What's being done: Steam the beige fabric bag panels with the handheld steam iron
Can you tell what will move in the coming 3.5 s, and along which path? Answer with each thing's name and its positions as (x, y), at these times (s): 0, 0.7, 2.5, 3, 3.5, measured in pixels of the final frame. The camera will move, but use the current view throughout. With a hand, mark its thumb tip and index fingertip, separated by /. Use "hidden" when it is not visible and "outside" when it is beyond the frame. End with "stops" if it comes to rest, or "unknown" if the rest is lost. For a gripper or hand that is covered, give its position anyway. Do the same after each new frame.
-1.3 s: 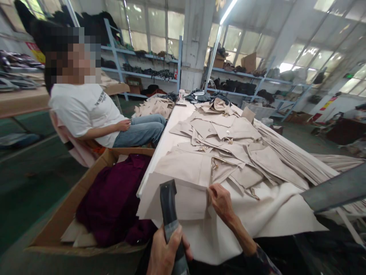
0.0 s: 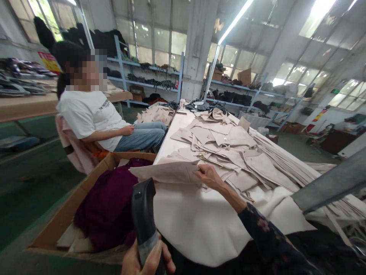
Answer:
black handheld steam iron: hidden (180, 201) hidden (141, 213) hidden
beige zippered bag panel: (170, 171) (161, 175) (184, 147) (163, 154) (172, 160)
right hand: (196, 171)/(203, 176) (191, 177)/(196, 182) (207, 142)/(210, 146) (188, 153)/(191, 159) (194, 199)/(187, 201)

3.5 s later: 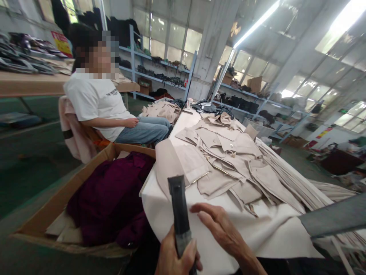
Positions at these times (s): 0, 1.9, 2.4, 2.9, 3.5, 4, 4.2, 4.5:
black handheld steam iron: hidden (201, 205) (235, 221) (235, 232) (219, 199) (235, 195) (242, 210) (246, 213)
beige zippered bag panel: (180, 163) (180, 164) (173, 161) (176, 164) (186, 168) (175, 165) (170, 164) (165, 162)
right hand: (201, 210)/(193, 211) (205, 231)/(202, 227) (236, 246)/(233, 247) (239, 264)/(237, 264) (222, 226)/(220, 222) (235, 214)/(234, 214) (246, 232)/(242, 229) (250, 236)/(246, 233)

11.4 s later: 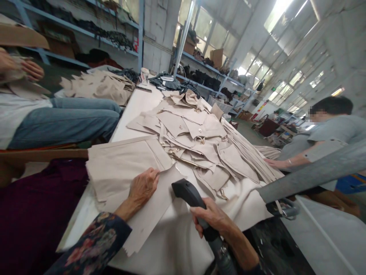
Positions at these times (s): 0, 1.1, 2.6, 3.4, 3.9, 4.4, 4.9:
black handheld steam iron: (192, 199) (231, 219) (199, 192) (212, 198) (208, 221) (214, 253) (241, 229)
beige zippered bag panel: (129, 180) hidden (144, 179) (150, 199) outside outside (101, 172)
right hand: (192, 208)/(195, 217) (231, 240)/(229, 242) (195, 198)/(198, 208) (215, 222)/(211, 220) (207, 244)/(211, 254) outside (244, 260)/(239, 263)

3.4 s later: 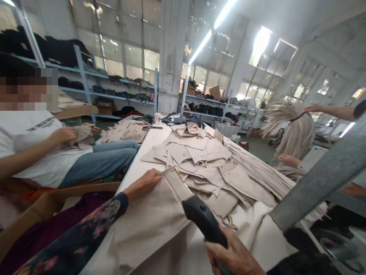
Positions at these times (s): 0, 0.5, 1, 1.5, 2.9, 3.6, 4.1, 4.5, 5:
black handheld steam iron: (205, 220) (192, 237) (198, 272) (227, 248) (159, 219) (165, 222) (205, 227) (192, 239) (182, 221)
beige zippered bag panel: (152, 225) outside outside (113, 191) hidden hidden hidden hidden hidden
beige zippered bag panel: hidden (187, 188) (187, 188) (187, 188) (134, 215) (134, 212) (142, 208) (143, 205) (140, 208)
left hand: (166, 178)/(161, 186) (171, 240)/(171, 255) (171, 264)/(177, 264) (130, 156)/(136, 156) (154, 254)/(161, 240) (153, 255)/(162, 240) (153, 219)/(156, 208) (156, 215)/(158, 209) (155, 215)/(159, 208)
right hand: (207, 245)/(207, 245) (190, 260)/(196, 274) outside outside (154, 227)/(160, 236) (160, 233)/(166, 240) (203, 242)/(208, 258) (191, 258)/(198, 274) (180, 234)/(185, 248)

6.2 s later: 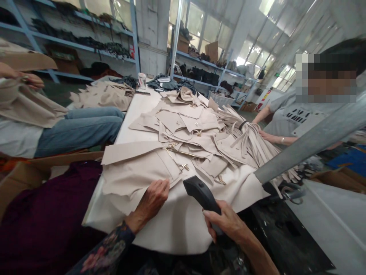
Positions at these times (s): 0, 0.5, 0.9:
black handheld steam iron: (203, 196) (192, 177) (196, 174)
left hand: (161, 189)/(169, 187) (166, 191)/(168, 193) (155, 158)/(157, 157)
right hand: (203, 211)/(208, 221) (189, 184)/(193, 191) (195, 185)/(198, 195)

